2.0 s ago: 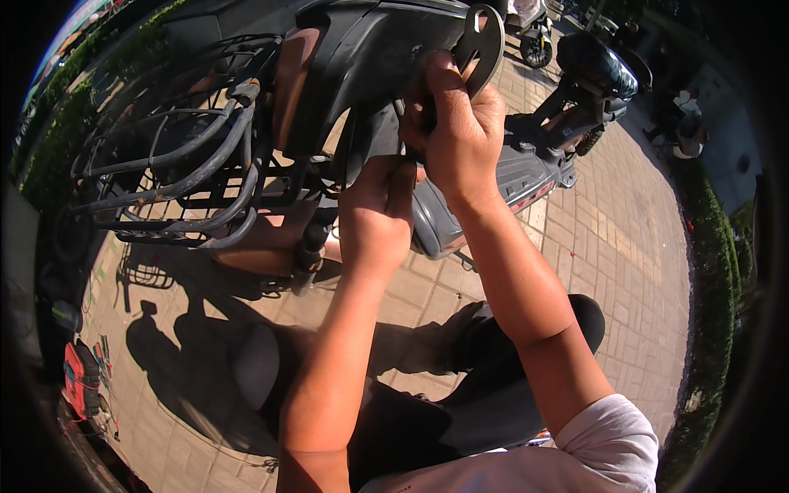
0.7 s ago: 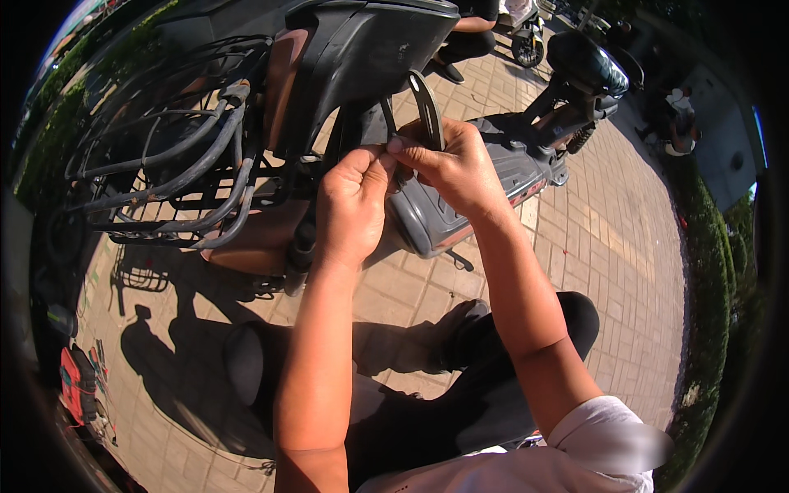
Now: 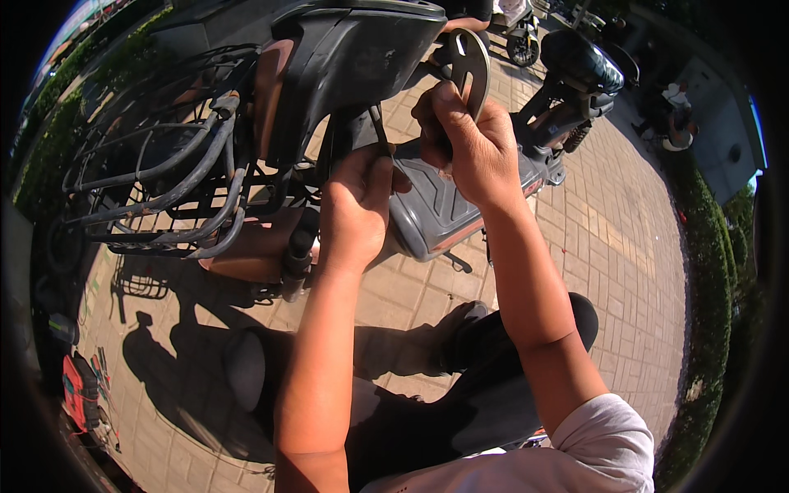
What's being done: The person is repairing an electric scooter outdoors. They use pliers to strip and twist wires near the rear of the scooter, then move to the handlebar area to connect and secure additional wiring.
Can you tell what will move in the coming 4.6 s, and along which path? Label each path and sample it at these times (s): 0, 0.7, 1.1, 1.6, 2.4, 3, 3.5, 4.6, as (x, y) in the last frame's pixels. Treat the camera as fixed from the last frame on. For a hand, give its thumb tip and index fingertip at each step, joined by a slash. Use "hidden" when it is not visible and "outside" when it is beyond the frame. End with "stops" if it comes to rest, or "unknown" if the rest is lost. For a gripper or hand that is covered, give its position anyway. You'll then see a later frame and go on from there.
silver metal utility knife: (469, 76) (454, 38) (438, 33) outside (426, 117) (416, 122) (469, 36) (447, 24)
right hand: (433, 88)/(421, 120) (415, 43)/(400, 91) (397, 42)/(386, 89) outside/(386, 49) (391, 152)/(389, 148) (399, 146)/(389, 143) (422, 37)/(410, 81) (404, 31)/(389, 79)

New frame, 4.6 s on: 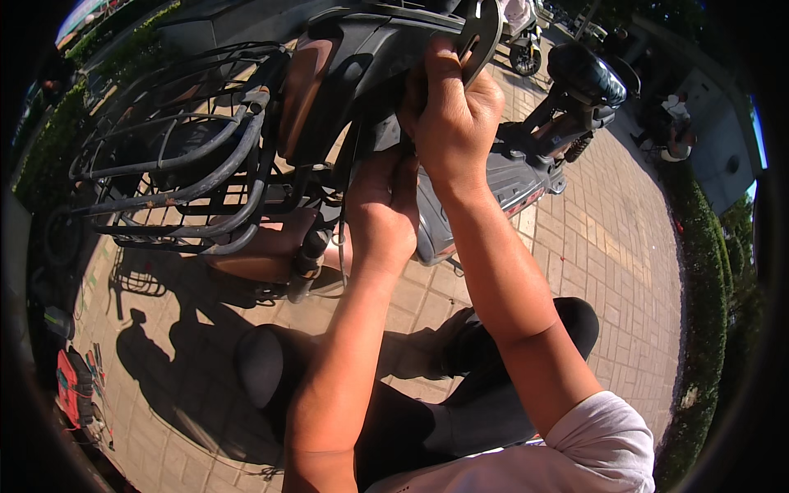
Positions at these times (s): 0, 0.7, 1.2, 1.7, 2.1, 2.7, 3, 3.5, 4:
silver metal utility knife: (480, 39) (440, 130) (422, 128) (442, 130) (536, 107) (498, 48) (491, 50) (485, 41) (493, 37)
left hand: (410, 164)/(408, 154) (397, 158)/(398, 152) (380, 147)/(393, 141) (398, 142)/(405, 154) (410, 154)/(406, 145) (412, 159)/(404, 142) (416, 159)/(409, 143) (418, 159)/(417, 145) (417, 158)/(414, 148)
right hand: (439, 43)/(421, 86) (402, 159)/(404, 164) (398, 155)/(395, 157) (415, 152)/(414, 158) (506, 101)/(486, 134) (456, 42)/(440, 89) (444, 51)/(427, 87) (441, 46)/(417, 81) (452, 37)/(421, 61)

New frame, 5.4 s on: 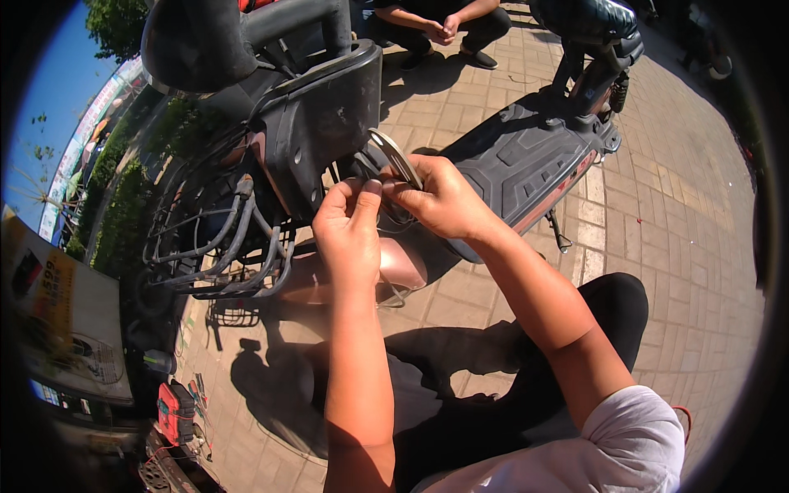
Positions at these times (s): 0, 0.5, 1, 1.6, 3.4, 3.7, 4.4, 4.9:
silver metal utility knife: (397, 160) (393, 170) (397, 164) (389, 173) (489, 191) stops
yellow and black cutting pliers: hidden hidden hidden hidden (533, 436) (533, 436) (585, 377) (632, 298)
scooter wire bundle: (382, 185) (374, 187) (374, 192) (364, 185) hidden hidden (365, 191) (396, 186)
left hand: (373, 183)/(373, 183) (369, 187)/(372, 182) (376, 203)/(365, 178) (335, 170)/(338, 169) unknown
right hand: (388, 187)/(384, 188) (387, 198)/(384, 190) (388, 200)/(374, 189) (385, 194)/(379, 191) outside (454, 481)/(453, 481) (519, 431)/(518, 430) (628, 317)/(628, 322)

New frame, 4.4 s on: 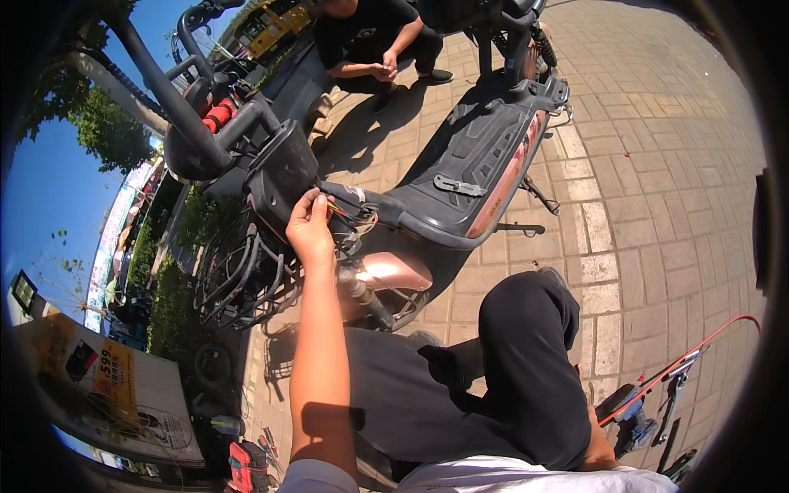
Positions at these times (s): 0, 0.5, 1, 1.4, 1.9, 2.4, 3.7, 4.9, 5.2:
yellow and black cutting pliers: (612, 319) (616, 217) (349, 167) (367, 181) (345, 178) (339, 185) (337, 189) (376, 212) (371, 213)
scooter wire bundle: (341, 208) (353, 195) (348, 199) (344, 200) (343, 200) (343, 204) (344, 204) (369, 216) (365, 214)
left hand: (323, 193)/(321, 186) (340, 186)/(341, 180) (340, 191)/(342, 185) (331, 191)/(333, 184) (330, 189)/(339, 184) (329, 192)/(336, 189) (331, 192)/(328, 203) (368, 237)/(365, 226) (371, 227)/(376, 216)
right hand: (582, 403)/(582, 402) (626, 238)/(629, 244) (394, 181)/(381, 172) (412, 198)/(401, 181) (398, 188)/(380, 174) (393, 198)/(382, 187) (394, 201)/(377, 188) (442, 223)/(425, 208) (438, 218)/(419, 204)

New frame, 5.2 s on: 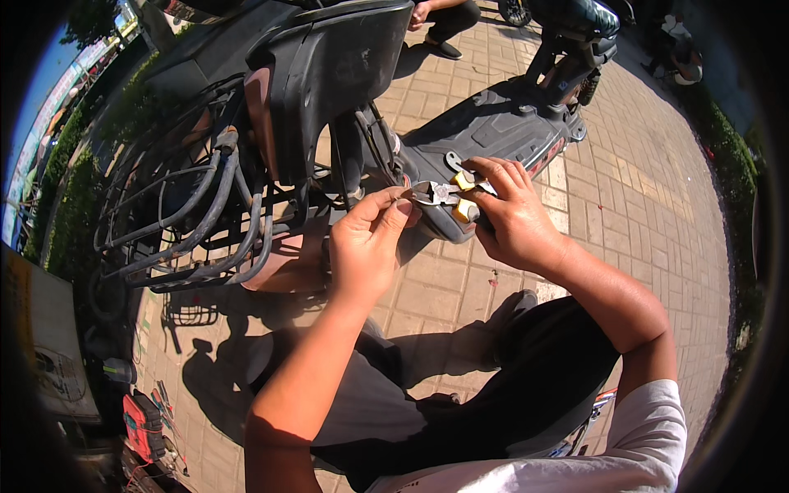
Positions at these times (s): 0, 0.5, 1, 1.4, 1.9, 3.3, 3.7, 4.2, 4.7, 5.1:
yellow and black cutting pliers: (456, 197) (444, 190) (443, 191) (442, 201) (469, 287) (439, 306) stops
scooter wire bundle: (399, 182) (395, 176) (392, 174) (400, 170) (406, 171) (386, 152) (383, 148) (374, 139) (371, 134) (397, 147)
left hand: (406, 204)/(411, 191) (415, 198)/(420, 193) (412, 197)/(418, 198) (407, 186)/(417, 200) (402, 189)/(407, 177) (393, 154)/(363, 137) (380, 148)/(352, 129) (376, 145)/(348, 127) (360, 143)/(351, 123) (391, 170)/(367, 144)
right hand: (481, 220)/(466, 194) (476, 213)/(465, 189) (479, 214)/(468, 193) (471, 243)/(459, 243) (493, 292)/(490, 284) (396, 141)/(391, 126) (394, 145)/(387, 128) (384, 144)/(381, 128) (384, 132)/(388, 125) (396, 128)/(404, 123)

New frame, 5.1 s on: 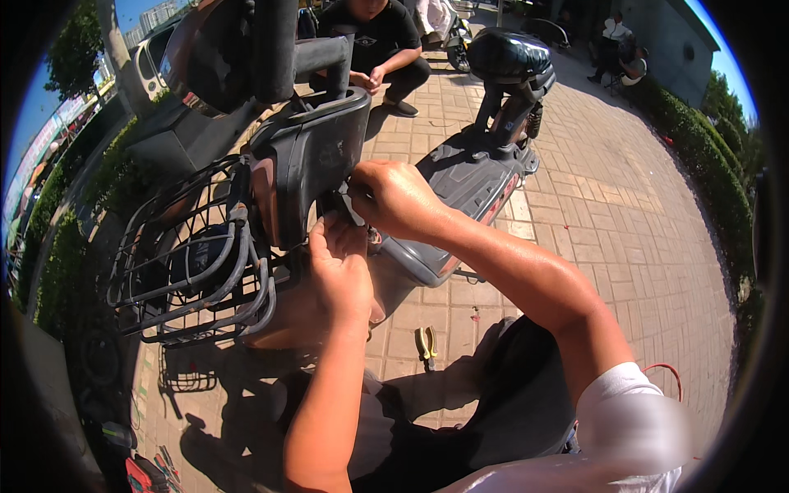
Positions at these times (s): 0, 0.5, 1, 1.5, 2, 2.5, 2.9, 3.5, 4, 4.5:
scooter wire bundle: (355, 212) hidden hidden hidden hidden hidden hidden hidden hidden (335, 203)
left hand: (353, 231)/(331, 213) (341, 310)/(331, 297) (244, 398)/(239, 388) (271, 391)/(268, 390) (251, 396)/(251, 401) (250, 397)/(251, 402) (251, 397)/(251, 402) (250, 397)/(251, 402) (255, 396)/(255, 401) (319, 306)/(312, 297)
right hand: (352, 197)/(358, 191) (326, 204)/(328, 199) (322, 204)/(324, 198) (327, 205)/(329, 197) (320, 207)/(324, 199) (310, 205)/(318, 197) (310, 206)/(317, 198) (317, 207)/(319, 199) (320, 209)/(327, 196) (336, 197)/(341, 207)

